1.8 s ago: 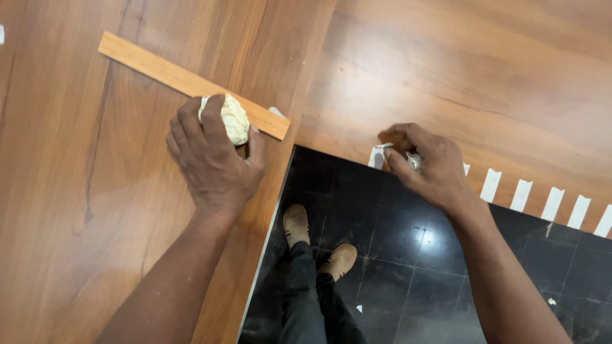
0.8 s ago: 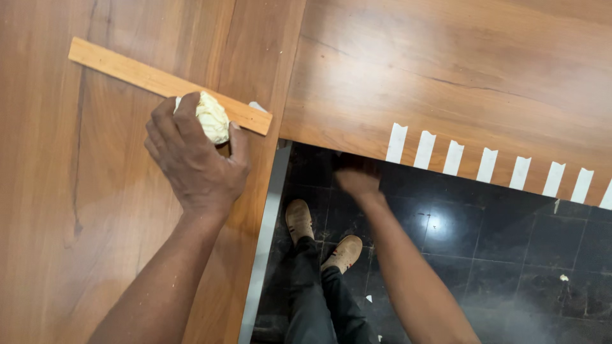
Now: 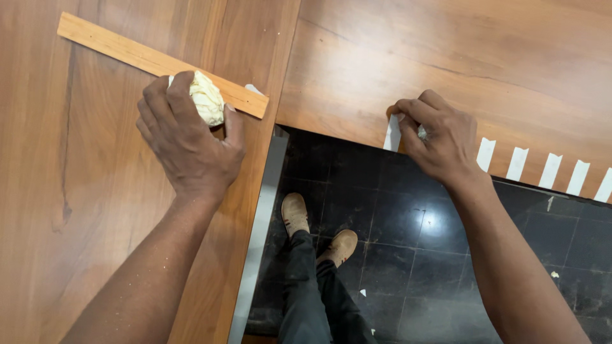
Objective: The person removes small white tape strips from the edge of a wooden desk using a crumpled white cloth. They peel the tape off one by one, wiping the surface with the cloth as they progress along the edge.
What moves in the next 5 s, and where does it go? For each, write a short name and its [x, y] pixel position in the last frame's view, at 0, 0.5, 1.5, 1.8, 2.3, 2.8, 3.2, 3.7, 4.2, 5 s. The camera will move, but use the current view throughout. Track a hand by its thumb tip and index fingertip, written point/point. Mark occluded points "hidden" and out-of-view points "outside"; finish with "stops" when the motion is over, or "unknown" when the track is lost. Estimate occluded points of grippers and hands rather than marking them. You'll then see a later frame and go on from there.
crumpled off-white wad: [202, 98] [202, 101] [203, 100] [202, 98] [202, 93] [204, 97] [203, 98] [201, 96] [200, 98] [400, 179]
white tape strip: [392, 134] [391, 139] [385, 158] [378, 165] [377, 157] [439, 156] hidden hidden hidden hidden
white tape strip: [424, 136] [424, 136] [424, 136] [424, 136] [424, 136] [424, 136] [420, 143] [422, 140] [423, 142] [425, 155]
left hand: [225, 110]/[187, 80] [226, 111]/[187, 81] [222, 115]/[188, 82] [220, 117]/[187, 78] [223, 109]/[186, 78] [221, 118]/[189, 79] [225, 110]/[187, 80] [222, 113]/[185, 81] [220, 112]/[185, 80] [424, 172]/[410, 171]
right hand: [403, 118]/[392, 112] [406, 119]/[400, 117] [365, 163]/[362, 173] [381, 142]/[379, 141] [363, 160]/[367, 162] [453, 135]/[452, 145] [428, 123]/[425, 121] [433, 132]/[431, 120] [431, 128]/[435, 122] [427, 166]/[427, 169]

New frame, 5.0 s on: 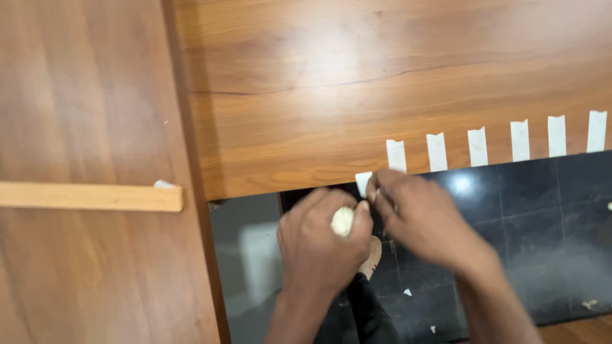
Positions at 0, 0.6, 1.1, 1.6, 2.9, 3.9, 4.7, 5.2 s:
crumpled off-white wad: [341, 222] [339, 198] [367, 249] [360, 108] [345, 109] stops
white tape strip: [363, 183] [358, 196] [354, 227] hidden hidden hidden hidden hidden
left hand: [362, 207]/[351, 208] [350, 181]/[343, 177] [358, 242]/[373, 231] [378, 94]/[374, 53] [362, 103]/[336, 92] [360, 104]/[335, 93] [361, 101]/[338, 86] [363, 105]/[337, 87]
right hand: [371, 193]/[375, 193] [378, 195]/[369, 195] [393, 221]/[372, 215] [446, 162]/[441, 146] [403, 148]/[395, 142] [402, 146]/[399, 144] [368, 182]/[383, 185] [348, 173]/[356, 155]

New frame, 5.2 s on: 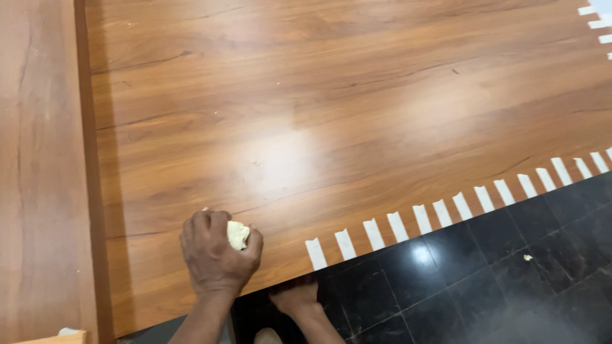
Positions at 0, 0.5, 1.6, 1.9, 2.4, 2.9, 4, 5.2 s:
crumpled off-white wad: [236, 235] [247, 243] [250, 239] stops
white tape strip: [316, 254] [316, 254] [315, 251] [315, 250] [317, 261] [322, 247] [316, 249] [323, 280]
left hand: [248, 230]/[226, 221] [270, 252]/[246, 222] [261, 233]/[243, 234] stops
right hand: [267, 280]/[275, 262] [274, 232]/[287, 244] [304, 253]/[309, 249] [311, 254]/[313, 247] [329, 253]/[327, 253] [312, 293]/[322, 276] [326, 252]/[324, 254] [332, 286]/[340, 290]

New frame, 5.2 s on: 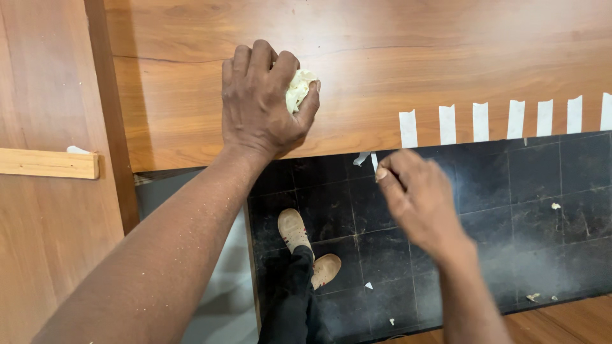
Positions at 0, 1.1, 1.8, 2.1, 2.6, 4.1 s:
white tape strip: [373, 162] [359, 157] [360, 182] [451, 190] [427, 127] [405, 128]
right hand: [381, 171]/[389, 178] [373, 168]/[366, 155] [365, 192]/[364, 184] [467, 191]/[456, 190] [436, 122]/[430, 102] [412, 126]/[414, 126]

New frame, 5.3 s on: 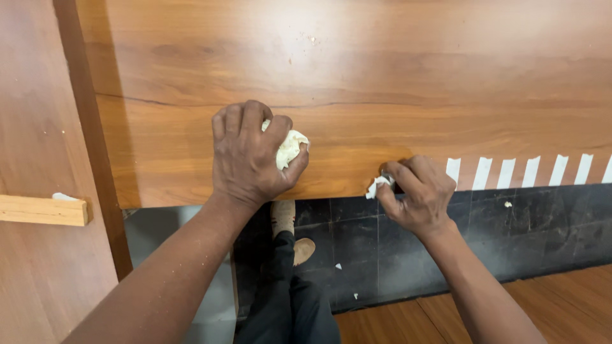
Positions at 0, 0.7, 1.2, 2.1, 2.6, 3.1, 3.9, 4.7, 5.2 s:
crumpled off-white wad: [289, 147] [291, 146] [290, 149] [289, 146] [297, 179] [412, 264] [372, 87] stops
white tape strip: [375, 188] [380, 197] [385, 204] hidden hidden hidden hidden hidden hidden
white tape strip: [384, 182] [388, 183] [393, 192] [356, 246] [342, 267] hidden hidden hidden hidden
white tape strip: [506, 174] [506, 174] [506, 174] [506, 174] [506, 174] [506, 174] [506, 174] [503, 174] [492, 195]
left hand: [303, 144]/[281, 130] [305, 145]/[284, 132] [305, 148]/[284, 131] [304, 142]/[284, 128] [321, 171]/[301, 153] [443, 302]/[426, 267] [370, 86]/[375, 72] [383, 84]/[380, 68] [377, 88]/[380, 72]
right hand: [384, 181]/[389, 171] [401, 179]/[396, 169] [395, 197]/[400, 168] [357, 176]/[362, 170] [350, 265]/[352, 259] [404, 290]/[413, 285] [525, 166]/[531, 158] [519, 161]/[522, 162] [499, 198]/[508, 213]

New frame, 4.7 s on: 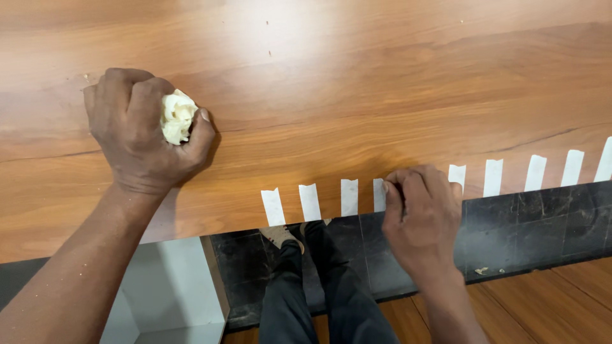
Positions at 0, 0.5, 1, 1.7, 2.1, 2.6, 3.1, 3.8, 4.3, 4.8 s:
crumpled off-white wad: [177, 117] [175, 118] [177, 116] [179, 133] [186, 122] [182, 119] [183, 117] [182, 116] stops
white tape strip: [309, 203] [309, 203] [309, 203] [309, 203] [309, 203] [304, 204] [306, 209] [318, 231] [299, 245] [278, 260]
white tape strip: [380, 195] [384, 217] [325, 197] [215, 160] [214, 120] [219, 128] [219, 121] [218, 116] stops
left hand: [192, 113]/[169, 100] [184, 120]/[168, 105] [192, 118]/[167, 108] [218, 149]/[182, 93] [193, 123]/[182, 109] [194, 128]/[179, 109] [194, 123]/[176, 111] [192, 119]/[174, 111] [188, 119]/[172, 110] [190, 113]/[170, 102]
right hand: [385, 182]/[391, 182] [380, 223]/[395, 241] [346, 208]/[354, 205] [208, 126]/[204, 145] [257, 129]/[247, 125] [300, 199]/[299, 191] [308, 208]/[306, 192] [319, 250]/[327, 250] [291, 213]/[306, 206] [280, 267]/[287, 285]

